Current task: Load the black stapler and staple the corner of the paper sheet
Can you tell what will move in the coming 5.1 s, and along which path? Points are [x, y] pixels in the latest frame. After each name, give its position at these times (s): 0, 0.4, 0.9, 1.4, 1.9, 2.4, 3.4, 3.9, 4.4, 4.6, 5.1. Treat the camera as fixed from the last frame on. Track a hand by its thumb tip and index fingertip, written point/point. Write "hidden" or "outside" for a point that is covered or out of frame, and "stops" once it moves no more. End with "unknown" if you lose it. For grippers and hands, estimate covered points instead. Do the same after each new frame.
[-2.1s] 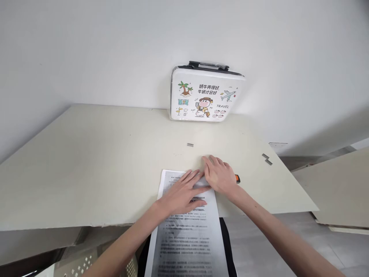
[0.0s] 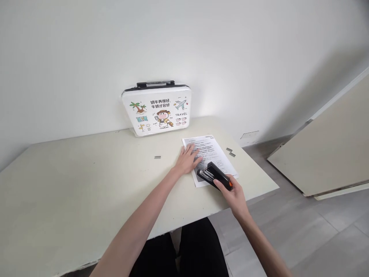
black stapler: [216, 176] [204, 182] [157, 197] [155, 198] [156, 199] [141, 224] [155, 198] [136, 169] [129, 159] stops
strip of staples: hidden hidden hidden hidden hidden hidden [122, 223] [106, 222] [108, 221] [108, 218] [178, 181]
left hand: [202, 158]/[199, 149] [175, 172]/[178, 166] [139, 205]/[142, 193] [124, 207]/[127, 195] [111, 208]/[119, 198] [122, 204]/[131, 198] [137, 215]/[140, 197] [110, 212]/[114, 206] [100, 212]/[115, 199] [100, 211]/[118, 198] [107, 209]/[117, 196]
right hand: [216, 180]/[217, 179] [204, 185]/[207, 183] [158, 201]/[162, 196] [170, 188]/[165, 185] [160, 202]/[162, 195] [154, 226]/[134, 237] [158, 202]/[159, 194] [137, 171]/[141, 166] [120, 186]/[120, 183] [111, 220]/[115, 210] [180, 185]/[180, 182]

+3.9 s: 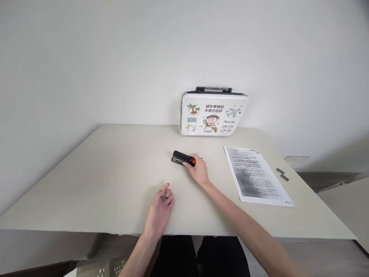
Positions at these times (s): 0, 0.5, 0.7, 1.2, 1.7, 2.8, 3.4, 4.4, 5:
printed paper sheet: [255, 175] [255, 175] [255, 175] [255, 175] [255, 175] [255, 175] [255, 175] [251, 181] [210, 221]
strip of staples: [165, 197] [164, 196] [165, 194] [230, 182] [289, 180] stops
left hand: [167, 189]/[168, 186] [157, 186]/[168, 180] [159, 185]/[170, 180] [163, 186]/[169, 178] [164, 187]/[169, 182] [165, 187]/[169, 183] [165, 187]/[169, 183] [166, 190]/[169, 186] [195, 207]/[196, 195]
right hand: [185, 161]/[187, 158] [176, 170]/[175, 168] [166, 196]/[169, 189] [231, 186]/[228, 183] [291, 183]/[290, 180] [282, 189]/[280, 182] [280, 192]/[278, 183] [274, 204]/[268, 194] [232, 240]/[226, 226]

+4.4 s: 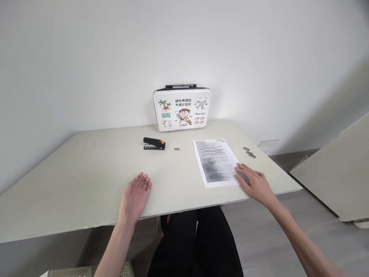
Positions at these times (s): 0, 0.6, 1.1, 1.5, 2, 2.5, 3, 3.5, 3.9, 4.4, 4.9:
black stapler: [154, 144] [154, 144] [154, 144] [154, 144] [154, 144] [154, 144] [154, 144] [154, 144] [154, 144] [154, 144] [146, 144]
printed paper sheet: [218, 162] [178, 197] [139, 187] [139, 183] stops
strip of staples: [176, 148] [176, 148] [176, 148] [176, 148] [176, 148] [176, 148] [175, 144] [161, 144] stops
left hand: [138, 179]/[140, 175] [166, 189]/[168, 179] [140, 180]/[142, 167] [124, 169]/[124, 162] [120, 167]/[120, 161] [145, 156]/[147, 151] [174, 145]/[173, 145] [162, 143]/[160, 144] [162, 149]/[162, 144] [156, 162]/[158, 155] [140, 146]/[141, 139]
right hand: [238, 176]/[234, 171] [200, 210]/[196, 202] [193, 184]/[188, 180] [210, 169]/[207, 171] stops

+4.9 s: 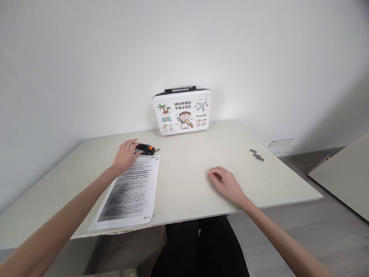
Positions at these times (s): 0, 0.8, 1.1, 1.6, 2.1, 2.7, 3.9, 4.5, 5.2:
black stapler: [145, 149] [150, 148] [189, 165] [212, 178] [211, 179] [211, 179] [208, 177] stops
strip of staples: [157, 150] [157, 150] [157, 150] [157, 150] [157, 150] [157, 150] [171, 158] [183, 178] [183, 180]
left hand: [140, 151]/[141, 144] [146, 148]/[145, 144] [180, 164]/[178, 160] [201, 182]/[199, 173] [194, 185]/[191, 181] [183, 183]/[181, 182] [172, 159]/[173, 158] [183, 181]/[185, 179] [182, 183]/[182, 181]
right hand: [210, 174]/[209, 178] [210, 174]/[208, 179] [217, 167]/[211, 173] [219, 167]/[212, 168] [218, 167]/[210, 168] [216, 167]/[210, 172] stops

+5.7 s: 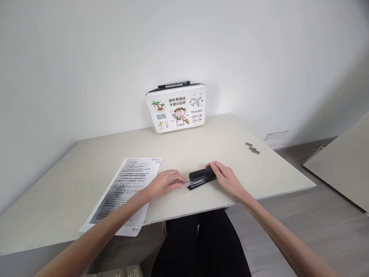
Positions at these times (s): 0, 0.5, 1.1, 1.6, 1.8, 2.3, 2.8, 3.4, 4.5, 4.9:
black stapler: [202, 178] [203, 178] [201, 180] [201, 180] [201, 180] [201, 180] [202, 180] [203, 180] [199, 181] [194, 184]
printed paper sheet: [126, 195] [126, 195] [125, 197] [138, 224] [138, 227] [139, 228] [146, 230] [156, 234] [149, 247] [142, 237]
left hand: [185, 187]/[185, 185] [194, 184]/[189, 180] [140, 158]/[140, 158] [155, 170]/[155, 169] [156, 171]/[155, 172] [159, 173]/[158, 173] [164, 174]/[164, 173] [161, 178]/[160, 171] [187, 206]/[196, 192] [188, 208]/[195, 191]
right hand: [213, 164]/[206, 169] [213, 164]/[206, 170] [212, 163]/[205, 170] [211, 164]/[205, 172] [211, 164]/[206, 172] [211, 164]/[207, 172] [212, 164]/[206, 172] [212, 164]/[205, 171] [197, 165]/[196, 168] [183, 165]/[183, 173]

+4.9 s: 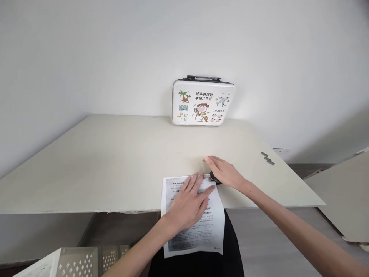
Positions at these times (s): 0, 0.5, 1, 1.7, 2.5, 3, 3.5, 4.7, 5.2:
black stapler: [216, 178] [213, 178] [213, 179] [214, 179] [215, 178] [215, 179] [214, 179] [228, 174] [216, 176]
right hand: [208, 157]/[203, 165] [206, 158]/[204, 167] [205, 162]/[204, 170] [206, 161]/[203, 167] [208, 158]/[205, 166] [207, 160]/[204, 166] [207, 162]/[204, 166] [203, 165]/[203, 164] [219, 161]/[216, 173]

